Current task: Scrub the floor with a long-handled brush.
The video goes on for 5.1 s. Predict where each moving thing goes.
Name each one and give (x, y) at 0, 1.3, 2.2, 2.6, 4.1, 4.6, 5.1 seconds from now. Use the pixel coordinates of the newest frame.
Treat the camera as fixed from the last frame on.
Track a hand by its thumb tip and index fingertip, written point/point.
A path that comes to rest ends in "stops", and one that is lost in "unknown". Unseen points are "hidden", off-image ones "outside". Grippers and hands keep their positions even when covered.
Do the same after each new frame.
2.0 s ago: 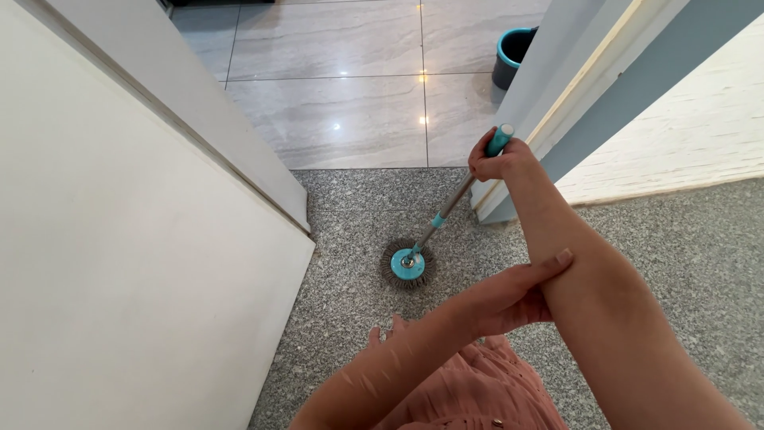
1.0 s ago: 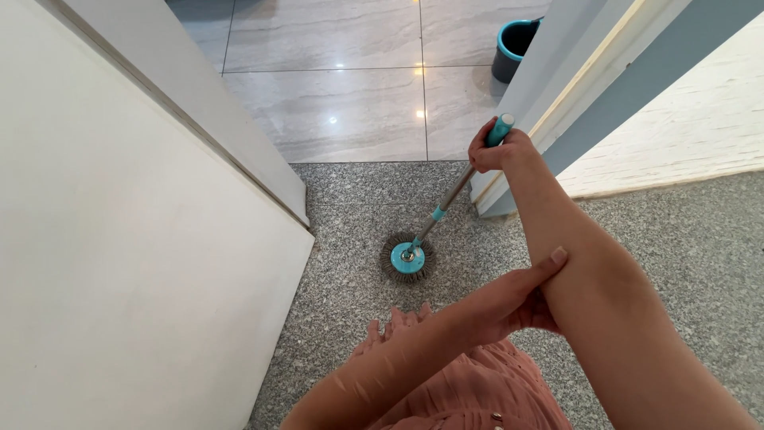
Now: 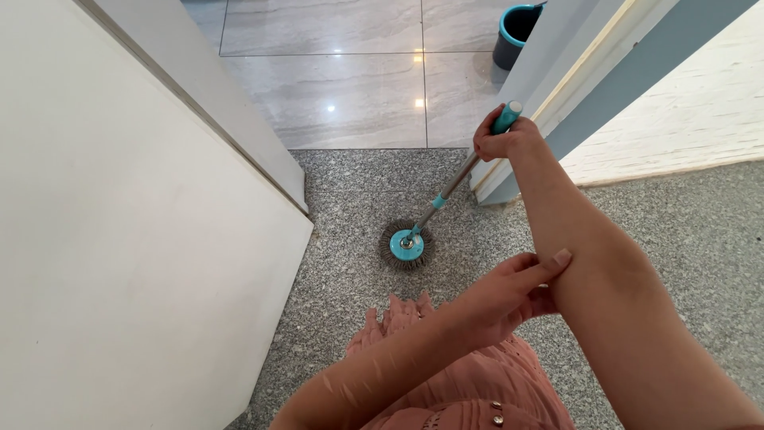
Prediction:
long-handled teal spin mop brush: (438, 202) (412, 215) (441, 269) (430, 267) (536, 294) (549, 286) (583, 255)
left hand: (558, 249)/(569, 266) (467, 164)/(487, 173) (481, 294)/(486, 304) (473, 300)/(475, 308) (541, 333)/(530, 329) (531, 329)/(528, 325) (538, 298)/(565, 296)
right hand: (502, 108)/(480, 131) (436, 138)/(436, 138) (502, 309)/(495, 318) (493, 328)/(487, 331) (541, 331)/(528, 327) (535, 327)/(527, 331) (558, 297)/(545, 302)

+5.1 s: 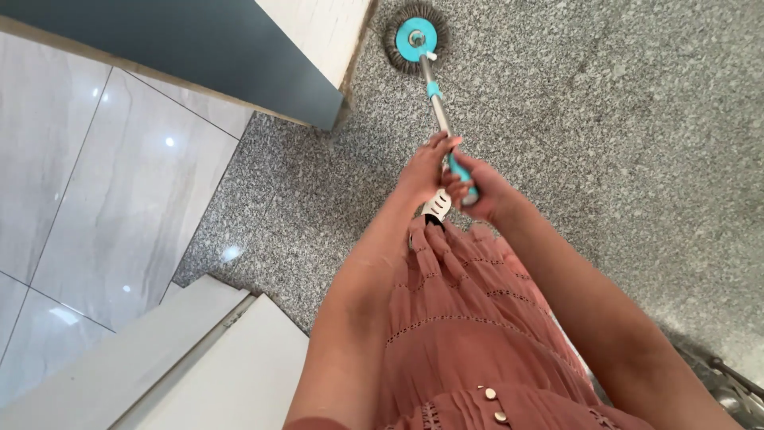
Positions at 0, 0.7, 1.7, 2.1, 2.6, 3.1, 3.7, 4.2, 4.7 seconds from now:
long-handled teal spin mop brush: (432, 90) (407, 80) (418, 167) (488, 257) (511, 245) (458, 111) (524, 207) (519, 294) (529, 256)
left hand: (444, 165)/(460, 138) (422, 156)/(420, 144) (404, 234)/(406, 231) (445, 305)/(458, 308) (462, 271)/(464, 273) (432, 163)/(425, 162) (483, 257)/(482, 254) (467, 310)/(473, 313) (466, 288)/(471, 290)
right hand: (454, 151)/(449, 171) (431, 146)/(424, 153) (416, 239)/(410, 242) (480, 326)/(477, 328) (480, 274)/(471, 271) (438, 166)/(433, 166) (499, 267)/(492, 268) (493, 324)/(488, 315) (504, 311)/(504, 302)

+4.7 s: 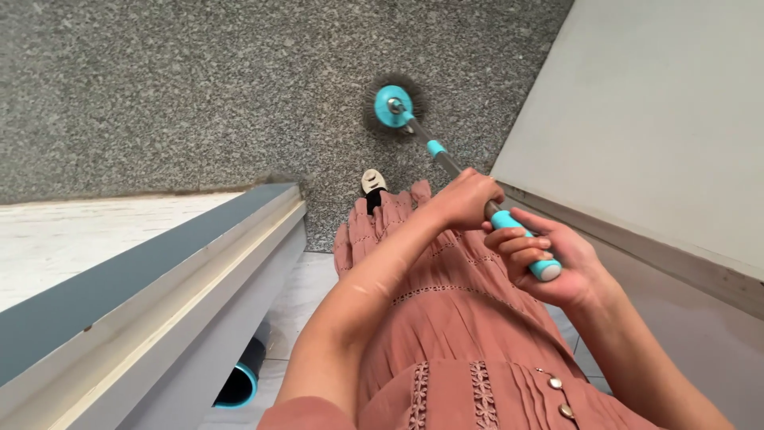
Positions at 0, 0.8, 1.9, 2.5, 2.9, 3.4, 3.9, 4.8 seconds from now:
long-handled teal spin mop brush: (436, 148) (395, 145) (319, 221) (352, 204) (469, 210) (400, 223) (306, 247) (281, 239)
left hand: (489, 221)/(492, 211) (473, 168)/(464, 176) (364, 252)/(360, 255) (418, 221)/(409, 218) (493, 253)/(496, 246) (426, 250)/(429, 243) (344, 268)/(345, 269) (313, 263)/(327, 264)
right hand: (516, 207)/(501, 219) (474, 183)/(475, 193) (344, 266)/(345, 281) (409, 227)/(412, 237) (496, 254)/(490, 265) (402, 259)/(401, 270) (318, 293)/(322, 294) (337, 273)/(342, 272)

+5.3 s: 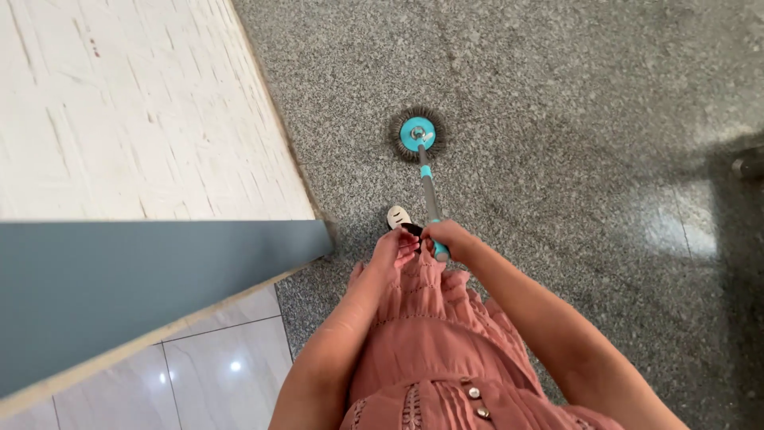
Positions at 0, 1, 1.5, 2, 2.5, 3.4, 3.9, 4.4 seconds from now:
long-handled teal spin mop brush: (425, 172) (442, 147) (421, 186) (337, 124) (354, 119) (338, 133) (360, 132) (392, 198)
left hand: (399, 225)/(410, 233) (443, 221)/(456, 233) (485, 222)/(470, 213) (366, 209)/(383, 203) (384, 223)/(396, 220) (365, 178)/(379, 180) (405, 230)/(417, 227) (452, 256)/(450, 222)
right hand: (423, 234)/(425, 238) (488, 219)/(487, 199) (490, 236)/(492, 240) (373, 166)/(378, 175) (417, 151)/(423, 157) (383, 181)/(387, 188) (424, 165)/(434, 162) (469, 261)/(467, 237)

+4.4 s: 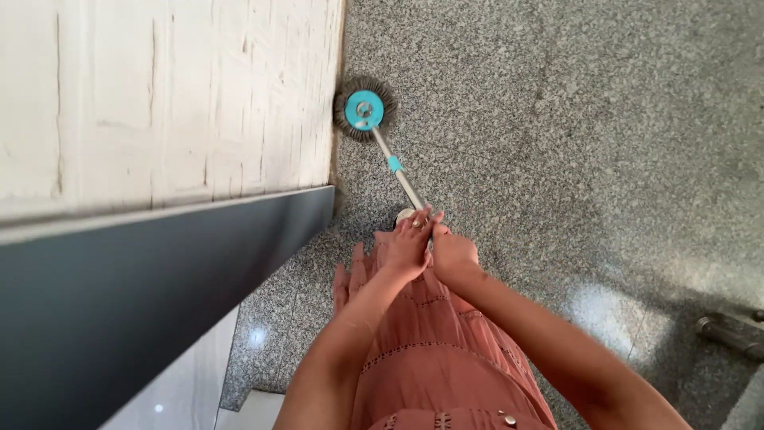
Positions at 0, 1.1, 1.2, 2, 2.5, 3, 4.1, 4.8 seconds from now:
long-handled teal spin mop brush: (394, 164) (357, 248) (350, 249) (245, 354) (200, 382) (226, 356) (196, 367) (191, 376)
left hand: (425, 246)/(440, 212) (394, 288)/(397, 284) (390, 288)/(391, 286) (283, 386)/(278, 381) (248, 397)/(248, 383) (279, 366)/(276, 364) (221, 353)/(214, 366) (255, 358)/(252, 344)
right hand: (441, 257)/(448, 234) (399, 302)/(395, 314) (393, 302)/(387, 313) (254, 390)/(255, 400) (211, 409)/(217, 416) (255, 371)/(255, 382) (197, 414)/(207, 397) outside/(164, 428)

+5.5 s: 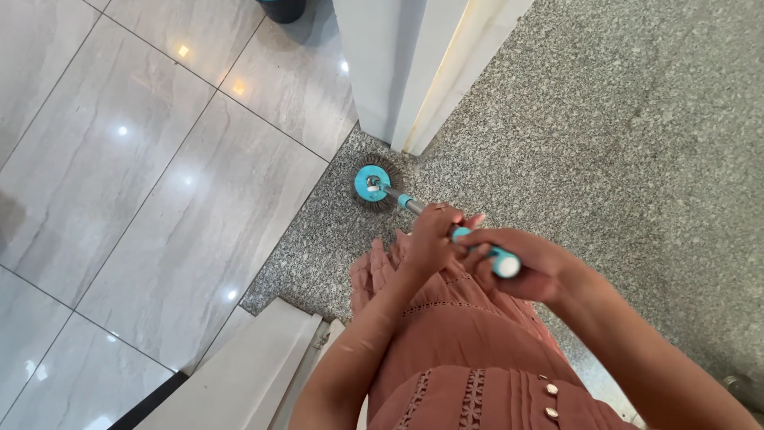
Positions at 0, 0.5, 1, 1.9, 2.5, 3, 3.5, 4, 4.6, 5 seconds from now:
long-handled teal spin mop brush: (405, 201) (400, 184) (371, 137) (374, 154) (415, 187) (415, 186) (412, 183) (425, 176) (439, 170) (472, 213)
left hand: (471, 228)/(458, 230) (489, 208)/(457, 228) (456, 180)/(424, 198) (466, 182)/(438, 194) (506, 205)/(482, 214) (492, 205)/(460, 207) (456, 172)/(453, 172) (441, 161)/(434, 161) (456, 119)/(450, 115) (458, 146)/(449, 139)
right hand: (468, 234)/(462, 239) (490, 241)/(480, 252) (444, 223)/(433, 221) (463, 197)/(446, 201) (519, 207)/(500, 207) (486, 204)/(489, 195) (463, 210)/(480, 172) (461, 185)/(471, 188) (472, 112)/(485, 131) (460, 145)/(457, 142)

